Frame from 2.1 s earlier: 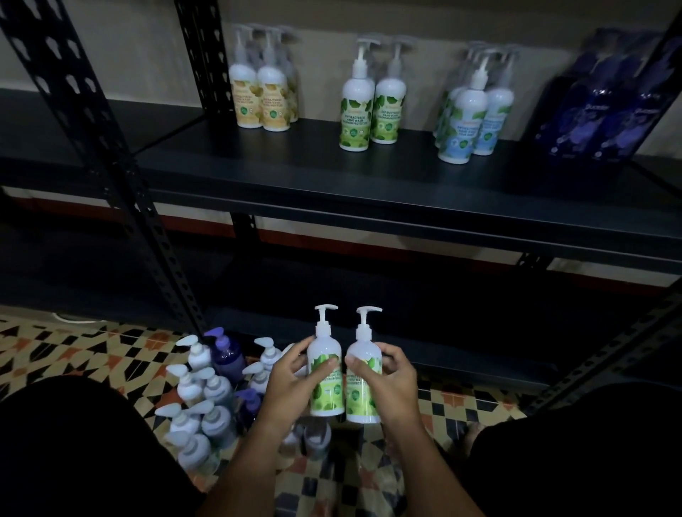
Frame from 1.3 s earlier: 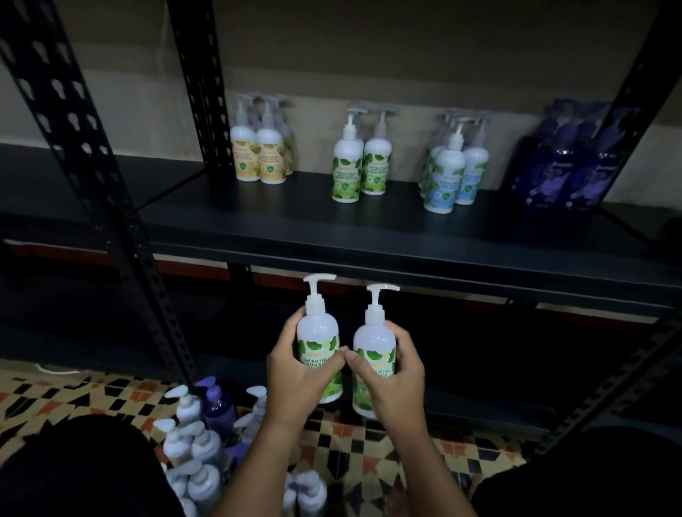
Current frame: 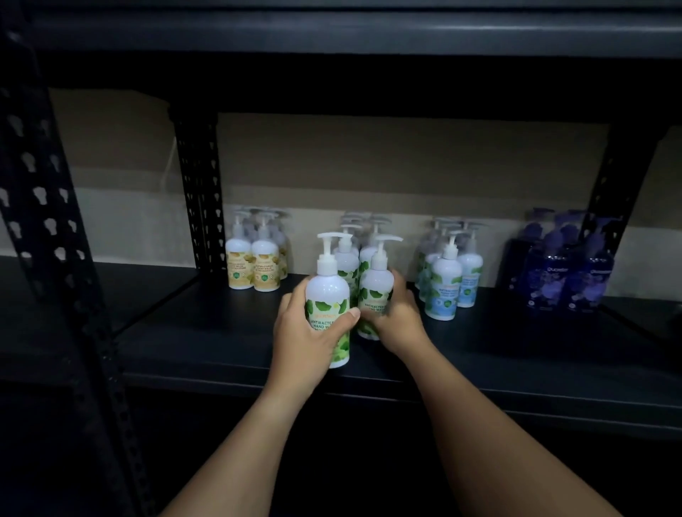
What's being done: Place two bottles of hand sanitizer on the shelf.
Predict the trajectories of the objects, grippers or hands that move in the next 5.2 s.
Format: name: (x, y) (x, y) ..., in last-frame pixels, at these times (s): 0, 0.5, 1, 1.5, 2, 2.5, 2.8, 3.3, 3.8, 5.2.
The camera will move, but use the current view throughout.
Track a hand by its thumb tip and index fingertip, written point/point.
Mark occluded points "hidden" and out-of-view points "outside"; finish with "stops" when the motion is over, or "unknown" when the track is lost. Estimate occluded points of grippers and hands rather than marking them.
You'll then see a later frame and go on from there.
white pump bottle with green label: (328, 311) (330, 305) (333, 304) (335, 306) (335, 315) (333, 301) (335, 290) (339, 287) (339, 286) (339, 294)
white pump bottle with green label: (375, 298) (375, 283) stops
left hand: (360, 311)/(329, 283) (360, 304)/(330, 278) (361, 300)/(331, 278) (365, 305)/(333, 275) (362, 320)/(334, 281) (361, 316)/(330, 294) (359, 304)/(334, 296) (362, 310)/(340, 299) (363, 310)/(340, 301) outside
right hand: (350, 312)/(381, 268) (350, 307)/(376, 275) (350, 306)/(377, 275) (356, 303)/(395, 265) (364, 327)/(383, 318) (367, 329)/(384, 317) (367, 328)/(384, 317) (367, 329)/(383, 321) (367, 328)/(384, 322) outside

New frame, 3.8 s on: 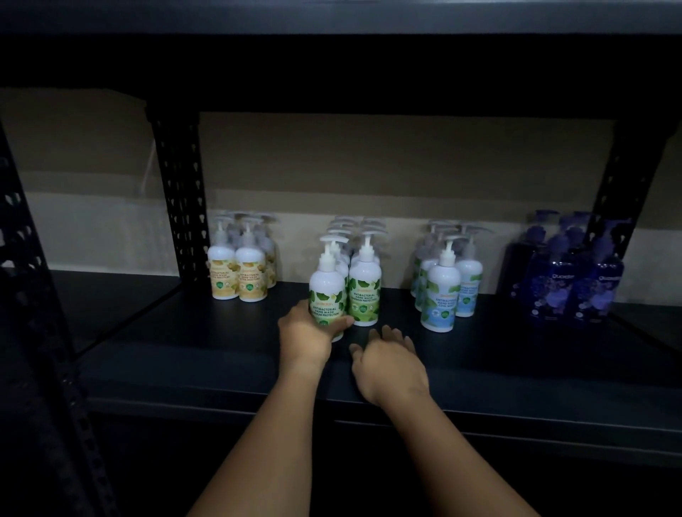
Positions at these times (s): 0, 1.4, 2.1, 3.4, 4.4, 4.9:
left hand: (354, 323)/(329, 312) outside outside outside outside outside
right hand: (358, 343)/(377, 335) outside outside outside outside outside

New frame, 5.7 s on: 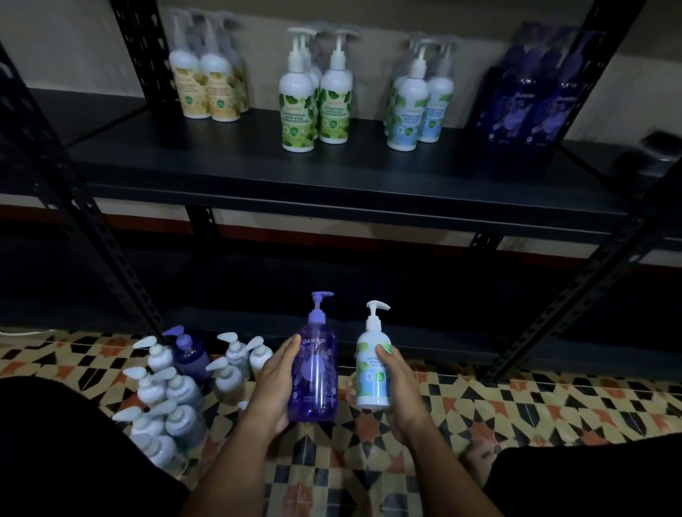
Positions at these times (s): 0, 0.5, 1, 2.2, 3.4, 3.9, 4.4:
purple pump bottle: (314, 370) (332, 350) (360, 236) (376, 131) (377, 130) stops
white pump bottle with blue label: (373, 366) (386, 350) (425, 241) (451, 117) (441, 106) stops
left hand: (299, 339)/(310, 337) (354, 339)/(332, 304) (384, 226)/(356, 186) (398, 110)/(367, 77) (397, 112)/(366, 87) (399, 115)/(370, 82) (404, 114)/(370, 83)
right hand: (373, 350)/(366, 347) (361, 355)/(375, 333) (389, 253)/(411, 229) (421, 145)/(453, 122) (412, 151)/(442, 132) stops

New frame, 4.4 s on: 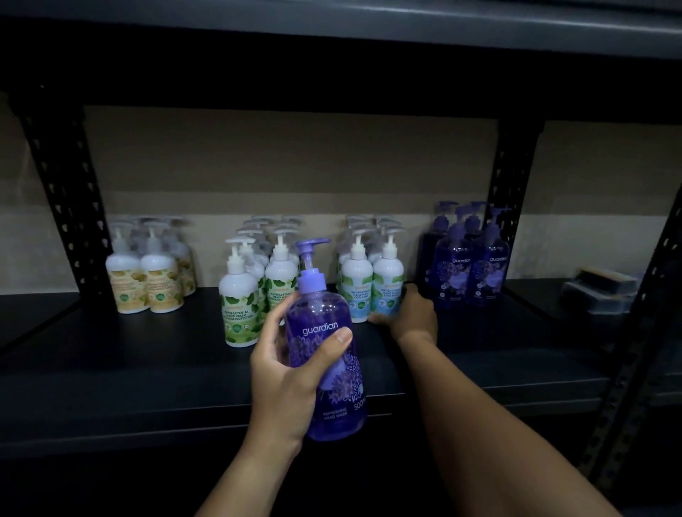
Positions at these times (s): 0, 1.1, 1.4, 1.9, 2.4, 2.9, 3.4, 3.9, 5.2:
purple pump bottle: (325, 360) (400, 341) (447, 336) (472, 288) (467, 280) (464, 277) (462, 277) (461, 285) (461, 285)
left hand: (347, 338)/(309, 295) (439, 331)/(398, 276) (488, 335)/(453, 278) (507, 309)/(468, 270) (496, 306)/(460, 278) (492, 308)/(457, 283) (493, 307)/(453, 283) (483, 363)/(466, 339) outside
right hand: (367, 320)/(399, 298) (444, 341)/(445, 329) (495, 343)/(487, 326) (495, 342)/(490, 325) (497, 341)/(495, 322) (496, 341)/(494, 323) (496, 341)/(494, 323) (493, 360)/(491, 359) outside

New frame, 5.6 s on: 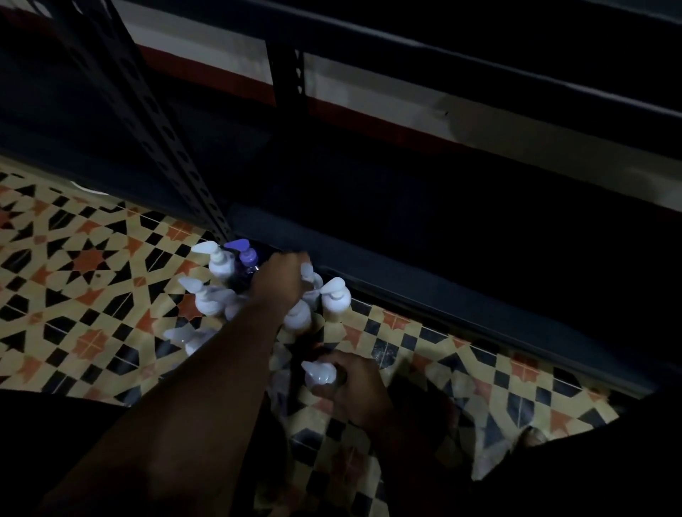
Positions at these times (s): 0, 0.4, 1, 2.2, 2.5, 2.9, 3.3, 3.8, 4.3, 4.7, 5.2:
white pump bottle with yellow label: (322, 377) (334, 371) (391, 374) (449, 442) (452, 440) (460, 441) (460, 416) (482, 428) outside hidden outside
white pump bottle with blue label: (311, 287) (308, 286) (303, 270) (374, 416) (374, 414) (372, 422) (387, 401) (409, 398) (572, 240) hidden hidden
left hand: (308, 282)/(303, 270) (301, 278)/(299, 263) (291, 244)/(287, 229) (399, 396)/(376, 379) (397, 375)/(376, 330) (422, 416)/(390, 349) (398, 381)/(391, 347) (451, 407)/(431, 340) (670, 264)/outside unknown
right hand: (310, 382)/(317, 367) (329, 364)/(334, 340) (418, 342)/(405, 339) (427, 414)/(463, 392) (450, 395)/(454, 382) (416, 413)/(459, 371) (461, 389)/(470, 381) (447, 408)/(479, 371) outside unknown

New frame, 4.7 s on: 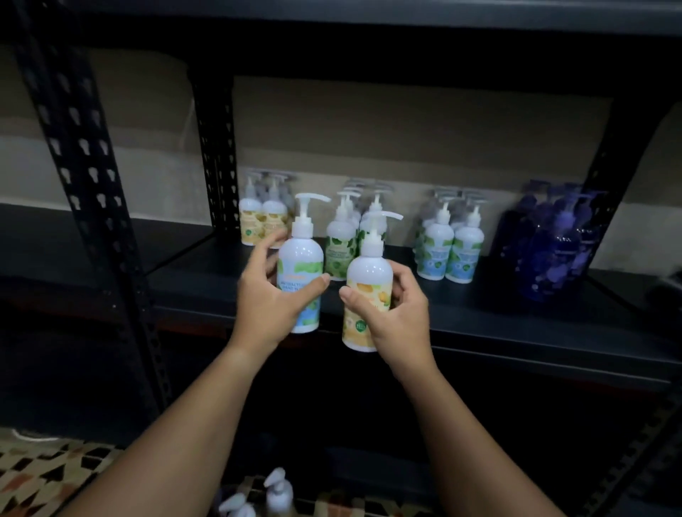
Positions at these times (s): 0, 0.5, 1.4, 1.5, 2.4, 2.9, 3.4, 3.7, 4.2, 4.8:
white pump bottle with yellow label: (367, 300) (300, 270) (241, 225) stops
white pump bottle with blue label: (299, 280) (237, 253) (188, 238) (189, 238) (193, 240) (200, 239) (284, 249) (377, 272) (433, 277) (446, 261)
left hand: (328, 280)/(294, 236) (265, 249)/(227, 224) (214, 230)/(175, 217) (215, 230)/(177, 217) (219, 230)/(179, 217) (226, 229)/(188, 216) (307, 245)/(277, 223) (400, 275)/(372, 239) (460, 289)/(427, 252) (471, 281)/(440, 259)
right hand: (344, 293)/(372, 268) (278, 268)/(304, 245) (225, 239)/(248, 229) (232, 241)/(248, 232) (231, 238)/(249, 237) (248, 245)/(250, 244) (312, 297)/(318, 301) (420, 310)/(418, 302) (464, 307)/(462, 302) (465, 307)/(462, 307)

